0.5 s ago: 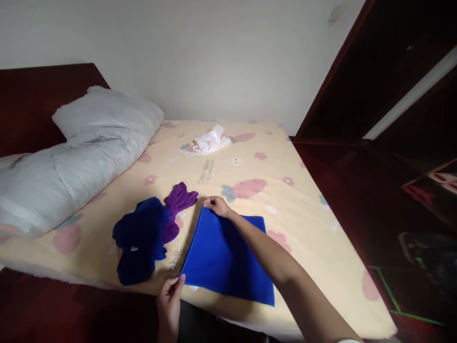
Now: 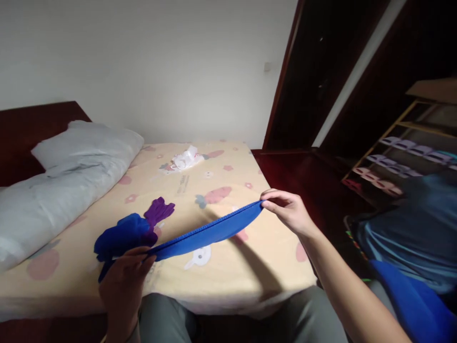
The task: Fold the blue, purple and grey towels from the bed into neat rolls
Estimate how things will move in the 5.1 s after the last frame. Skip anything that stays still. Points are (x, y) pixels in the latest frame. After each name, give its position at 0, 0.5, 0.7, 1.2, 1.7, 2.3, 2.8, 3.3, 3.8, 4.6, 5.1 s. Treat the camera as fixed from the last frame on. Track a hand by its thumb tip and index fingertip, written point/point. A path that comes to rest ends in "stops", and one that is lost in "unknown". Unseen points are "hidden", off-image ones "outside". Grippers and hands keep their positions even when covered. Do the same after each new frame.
blue towel: (211, 233) (243, 263) (237, 248) (233, 243) (236, 250) (236, 247) (237, 255) (236, 248) stops
left hand: (152, 255)/(141, 261) (201, 209)/(196, 205) (211, 205)/(209, 206) (209, 267)/(204, 272) (205, 282)/(202, 288) (206, 289)/(214, 280) (208, 292)/(212, 289) (204, 277)/(205, 273) (210, 277)/(208, 270) (205, 273)/(206, 269) (225, 282)/(226, 263)
right hand: (263, 203)/(261, 199) (287, 209)/(284, 205) (258, 204)/(258, 206) (265, 271)/(269, 277) (275, 279)/(277, 289) (275, 286)/(266, 279) (280, 291)/(270, 284) (277, 274)/(271, 272) (273, 271)/(270, 266) (274, 265)/(273, 265) (271, 263)/(268, 256)

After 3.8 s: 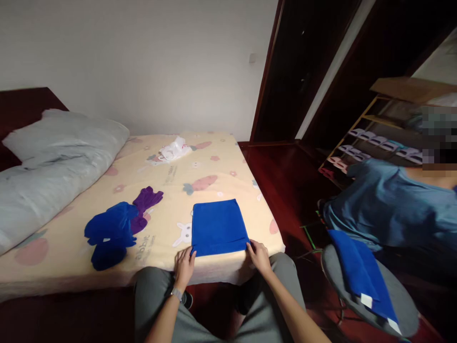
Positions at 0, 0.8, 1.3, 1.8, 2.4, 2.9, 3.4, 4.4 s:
left hand: (195, 252)/(193, 247) (191, 249)/(192, 247) (207, 254)/(209, 239) (197, 251)/(192, 240) (191, 250)/(190, 253) (216, 258)/(219, 243) (203, 257)/(200, 242) (189, 255)/(196, 250)
right hand: (249, 242)/(247, 240) (250, 238)/(249, 239) (247, 236)/(246, 231) (248, 235)/(250, 230) (250, 242)/(245, 240) (223, 260)/(219, 245) (241, 252)/(239, 238) (252, 250)/(243, 244)

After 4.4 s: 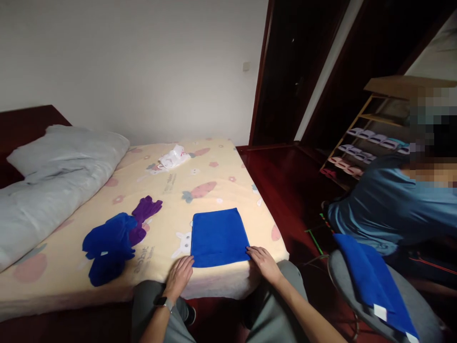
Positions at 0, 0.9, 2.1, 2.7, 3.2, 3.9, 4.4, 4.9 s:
left hand: (189, 267)/(196, 261) (191, 258)/(192, 252) (196, 261)/(197, 251) (209, 268)/(209, 251) (193, 261)/(199, 249) (190, 271)/(197, 262) (194, 256)/(192, 250) (195, 258)/(194, 247)
right hand: (254, 259)/(244, 253) (252, 246)/(251, 244) (253, 248)/(251, 240) (237, 260)/(233, 244) (252, 254)/(241, 241) (258, 266)/(249, 253) (252, 248)/(251, 252) (252, 245)/(253, 236)

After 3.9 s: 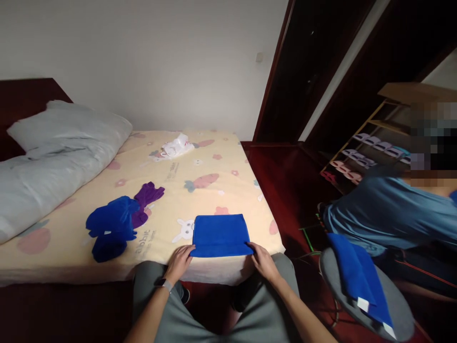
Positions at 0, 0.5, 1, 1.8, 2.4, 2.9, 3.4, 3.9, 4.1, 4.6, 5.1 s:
left hand: (190, 256)/(197, 248) (194, 243)/(192, 237) (195, 244)/(194, 234) (199, 247)/(204, 233) (193, 251)/(198, 242) (194, 241)/(191, 233) (194, 242)/(195, 232) (194, 241)/(201, 230) (195, 231)/(197, 225) (197, 232)/(198, 227) (199, 233)/(202, 228)
right hand: (255, 257)/(247, 244) (250, 240)/(248, 243) (250, 237)/(251, 229) (244, 247)/(238, 233) (249, 249)/(243, 241) (248, 236)/(245, 237) (248, 236)/(247, 227) (246, 239)/(239, 228) (245, 229)/(242, 223) stops

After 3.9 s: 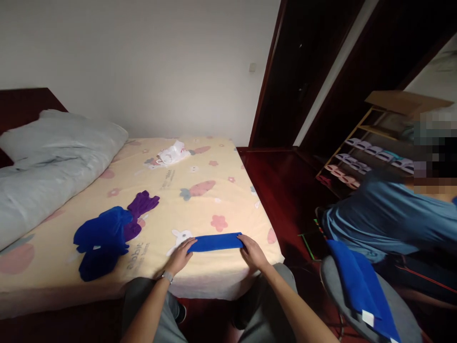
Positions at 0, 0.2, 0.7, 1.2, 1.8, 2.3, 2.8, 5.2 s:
blue towel: (216, 242) (216, 237) (216, 241) (217, 237) (224, 248) (226, 247) (245, 245) hidden
left hand: (190, 252)/(198, 240) (191, 241)/(193, 235) (193, 243)/(195, 237) (195, 243)/(199, 238) (199, 249)/(201, 247) (202, 251)/(205, 245) (199, 252)/(202, 246) (148, 219)/(149, 216)
right hand: (244, 249)/(237, 237) (243, 238)/(240, 232) (241, 238)/(238, 230) (243, 238)/(238, 232) (248, 240)/(251, 242) (249, 236)/(251, 242) (269, 238)/(272, 243) unknown

